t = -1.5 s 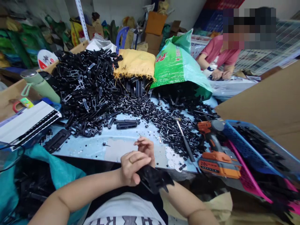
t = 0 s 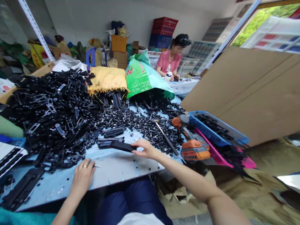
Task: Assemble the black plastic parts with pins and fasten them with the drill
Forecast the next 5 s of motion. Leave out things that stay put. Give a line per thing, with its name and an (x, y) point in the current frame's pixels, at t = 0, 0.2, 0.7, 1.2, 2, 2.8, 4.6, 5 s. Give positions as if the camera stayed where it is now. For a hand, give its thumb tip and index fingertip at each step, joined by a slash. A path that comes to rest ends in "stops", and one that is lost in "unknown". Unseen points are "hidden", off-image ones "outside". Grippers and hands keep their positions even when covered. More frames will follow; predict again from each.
black plastic base plate: (122, 146) (135, 152) (128, 148) (126, 156) (124, 156) (122, 161) (120, 163) (115, 158)
short black plastic lever: hidden hidden (61, 137) (106, 151) (116, 153) hidden hidden (112, 169)
left hand: (93, 167)/(96, 163) (97, 164)/(98, 164) (74, 139)/(71, 138) (108, 152)/(108, 145) (117, 156)/(118, 148) (116, 161)/(119, 154) (113, 170)/(115, 157) (108, 160)/(105, 152)
right hand: (133, 148)/(131, 144) (143, 158)/(141, 153) (128, 153)/(126, 146) (123, 149)/(119, 143) (121, 158)/(117, 146) (120, 166)/(120, 150) (122, 176)/(119, 157) (117, 154)/(115, 151)

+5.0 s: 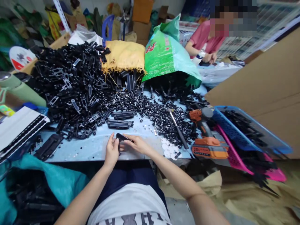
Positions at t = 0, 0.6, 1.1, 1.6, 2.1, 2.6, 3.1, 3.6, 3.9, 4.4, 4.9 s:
black plastic base plate: (123, 138) (130, 144) (126, 144) (123, 148) (123, 146) (132, 143) (130, 144) (130, 144) (129, 144) (136, 145) (148, 191)
short black plastic lever: (119, 147) hidden hidden hidden hidden (125, 156) (123, 152) (123, 153) (123, 152) hidden hidden
long black plastic arm: hidden (154, 84) (147, 150) (147, 155) (147, 152) (149, 152) (148, 153) (148, 153) (148, 153) (144, 152) hidden
left hand: (117, 139)/(114, 132) (127, 144)/(132, 139) (133, 146)/(135, 141) (138, 157)/(136, 144) (136, 152)/(135, 142) (144, 123)/(145, 123) (116, 140)/(117, 141) (120, 144)/(122, 141) (119, 146)/(123, 142) (135, 152)/(133, 141) unknown
right hand: (126, 135)/(123, 133) (151, 89)/(153, 86) (148, 149)/(149, 145) (145, 154)/(147, 151) (144, 150)/(145, 146) (151, 144)/(151, 142) (153, 123)/(151, 124) (143, 138)/(142, 135) (142, 143)/(142, 140) (143, 151)/(148, 145) (154, 174)/(138, 174)

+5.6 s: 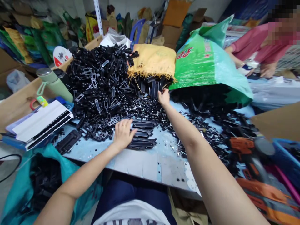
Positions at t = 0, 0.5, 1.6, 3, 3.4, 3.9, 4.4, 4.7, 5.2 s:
black plastic base plate: hidden hidden hidden (161, 88) (169, 93) (154, 146) (153, 171) (157, 169) (152, 159)
short black plastic lever: hidden (114, 108) (145, 162) (132, 158) (134, 157) (127, 162) hidden hidden hidden
left hand: (135, 131)/(132, 121) (120, 114)/(120, 112) (148, 167)/(149, 162) (134, 154)/(135, 152) (135, 157)/(137, 156) (132, 165)/(133, 153) (142, 175)/(142, 160) (146, 171)/(148, 157) (147, 166)/(149, 154)
right hand: (159, 91)/(162, 90) (156, 88)/(161, 83) (162, 96)/(164, 93) (157, 91)/(163, 92) (165, 92)/(165, 93) (148, 142)/(146, 129) unknown

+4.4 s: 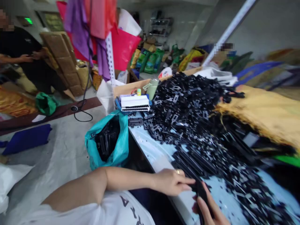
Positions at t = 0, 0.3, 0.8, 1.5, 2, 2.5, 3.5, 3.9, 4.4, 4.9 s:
black plastic base plate: (202, 200) (209, 203) (206, 190) (190, 194) (190, 194) (190, 194) (185, 186) (188, 191) (191, 194) (191, 198)
long black plastic arm: hidden hidden hidden hidden hidden outside outside outside (236, 200) outside
left hand: (190, 188)/(196, 180) (199, 189)/(206, 182) (203, 187)/(209, 182) (181, 179)/(181, 170) (172, 175)/(180, 172) unknown

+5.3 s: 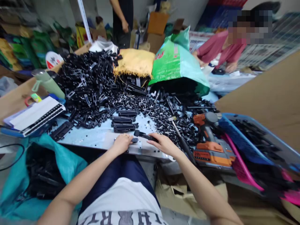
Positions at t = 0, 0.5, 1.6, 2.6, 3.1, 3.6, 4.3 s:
black plastic base plate: (129, 139) (125, 140) (122, 142) (131, 140) (131, 140) (130, 139) (128, 141)
long black plastic arm: (145, 136) (142, 150) (137, 145) (148, 147) stops
left hand: (131, 143)/(132, 140) (134, 142)/(136, 138) (135, 147)/(133, 139) (126, 132)/(126, 130) (119, 136)/(118, 133) (120, 140)/(122, 136) (117, 142)/(119, 138)
right hand: (149, 141)/(148, 137) (145, 150)/(148, 146) (139, 145)/(142, 143) (160, 126)/(158, 125) (159, 129)/(157, 128) (152, 123)/(153, 122) (152, 127)/(150, 123)

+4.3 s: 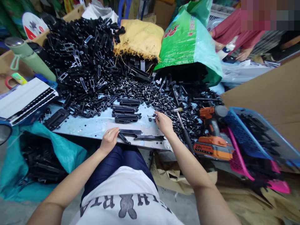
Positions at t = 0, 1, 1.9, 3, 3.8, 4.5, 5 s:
black plastic base plate: (130, 132) (131, 132) (133, 132) (129, 122) (126, 124) stops
long black plastic arm: (149, 138) (149, 138) (141, 136) hidden hidden hidden hidden
black plastic base plate: hidden hidden hidden hidden (136, 73) (134, 123) (126, 130)
short black plastic lever: hidden hidden hidden hidden (97, 99) (124, 130) (128, 143)
left hand: (118, 133)/(121, 129) (118, 132)/(120, 129) (134, 139)/(135, 130) (126, 127)/(130, 123) (104, 101)/(103, 100) (130, 127)/(131, 118) (123, 134)/(120, 127)
right hand: (156, 118)/(154, 113) (141, 129)/(144, 130) (142, 141)/(142, 132) (127, 92)/(128, 88) (136, 78)/(138, 71) (135, 127)/(131, 116) (129, 133)/(125, 125)

